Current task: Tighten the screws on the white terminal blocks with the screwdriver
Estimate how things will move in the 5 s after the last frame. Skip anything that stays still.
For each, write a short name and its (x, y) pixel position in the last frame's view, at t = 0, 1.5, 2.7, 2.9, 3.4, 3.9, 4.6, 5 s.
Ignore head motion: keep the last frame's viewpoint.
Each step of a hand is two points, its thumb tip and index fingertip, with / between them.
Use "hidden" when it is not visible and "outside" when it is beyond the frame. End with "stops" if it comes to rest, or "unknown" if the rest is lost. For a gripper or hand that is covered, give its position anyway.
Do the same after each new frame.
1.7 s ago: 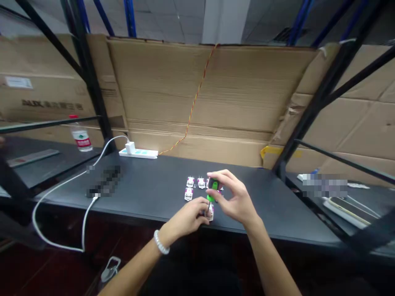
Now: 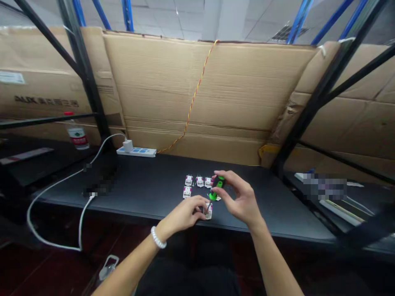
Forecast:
green and black screwdriver: (215, 192) (211, 193) (213, 193) (213, 195) (212, 192) (241, 196) (265, 205) (266, 206)
right hand: (215, 188)/(212, 175) (205, 188)/(207, 175) (209, 188)/(213, 177) (207, 185)/(212, 181) (211, 175)/(213, 176) (243, 179)/(247, 175) (267, 187)/(273, 184) (269, 187)/(275, 183)

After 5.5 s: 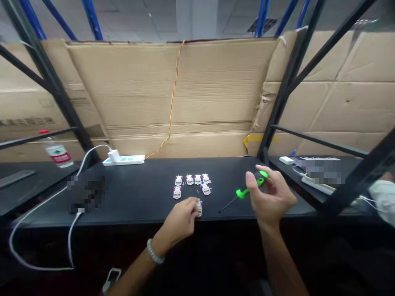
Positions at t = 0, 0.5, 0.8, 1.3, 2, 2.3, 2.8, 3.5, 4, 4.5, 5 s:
left hand: (195, 213)/(198, 217) (197, 214)/(197, 217) (193, 202)/(194, 198) (194, 191)/(199, 194) (189, 190)/(195, 195) (191, 190)/(195, 194) (185, 193)/(191, 194) (195, 206)/(199, 208) (196, 210)/(199, 211) stops
right hand: (247, 172)/(253, 168) (250, 172)/(255, 167) (254, 171)/(258, 167) (256, 172)/(260, 168) (252, 172)/(255, 168) (247, 173)/(251, 169) (245, 174)/(249, 170) (240, 177)/(244, 171) stops

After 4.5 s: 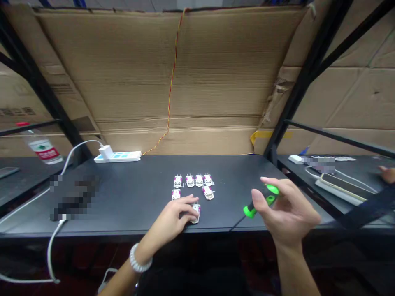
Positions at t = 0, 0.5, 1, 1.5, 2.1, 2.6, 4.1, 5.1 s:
green and black screwdriver: (255, 206) (254, 211) (244, 201) (219, 199) (214, 199) (203, 198) (210, 196) (217, 202)
left hand: (195, 217)/(199, 221) (196, 218)/(200, 222) (196, 221)/(198, 223) (198, 222)/(197, 224) (199, 222)/(199, 224) (199, 222)/(198, 224) (203, 223)/(200, 218) (204, 225)/(202, 217)
right hand: (253, 189)/(259, 183) (251, 189)/(258, 183) (243, 191)/(254, 173) (224, 194)/(229, 173) (213, 192)/(220, 172) (200, 190)/(198, 176) (210, 188)/(209, 172) (226, 199)/(222, 178)

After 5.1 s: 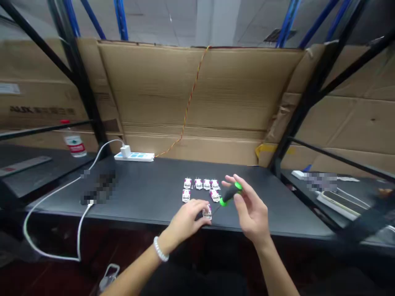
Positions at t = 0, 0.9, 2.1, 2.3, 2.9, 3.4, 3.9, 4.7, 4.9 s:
right hand: (234, 196)/(232, 178) (234, 195)/(232, 177) (233, 195)/(230, 179) (229, 194)/(229, 179) (226, 197)/(227, 180) (226, 194)/(231, 181) (228, 196)/(230, 180) (226, 196)/(227, 183) (224, 195)/(227, 183)

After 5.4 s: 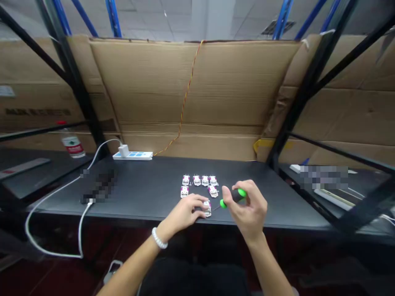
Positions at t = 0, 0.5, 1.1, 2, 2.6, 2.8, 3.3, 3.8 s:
green and black screwdriver: (227, 201) (255, 196) (265, 196) (269, 196) (268, 196) (268, 194) (266, 195) (269, 195)
white terminal block: (207, 209) (197, 196) (196, 195) (194, 192) stops
white terminal block: (213, 192) (213, 192) (216, 193) (208, 204) stops
left hand: (206, 214)/(210, 213) (193, 201)/(201, 196) (213, 201)/(220, 191) (214, 191)/(220, 194) (211, 193)/(216, 198) stops
right hand: (225, 188)/(231, 193) (258, 182)/(266, 183) (267, 181)/(276, 180) (272, 180)/(281, 180) stops

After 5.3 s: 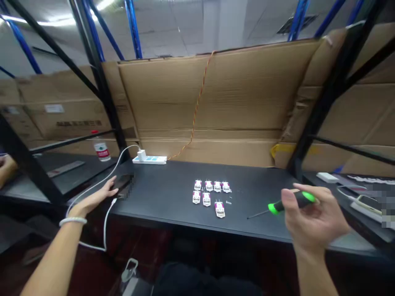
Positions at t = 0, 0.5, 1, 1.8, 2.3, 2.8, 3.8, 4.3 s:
green and black screwdriver: (282, 206) (285, 207) (293, 210) (312, 213) (310, 215) (307, 213) stops
left hand: (119, 185)/(119, 179) (123, 187)/(123, 181) (126, 172)/(126, 175) (228, 194)/(230, 196) (226, 200)/(227, 203) stops
right hand: (284, 188)/(293, 189) (288, 188)/(298, 189) (297, 190)/(306, 191) (316, 193)/(327, 193) (309, 193)/(320, 193) (306, 193)/(318, 192) (305, 193)/(315, 192) (304, 193)/(314, 191)

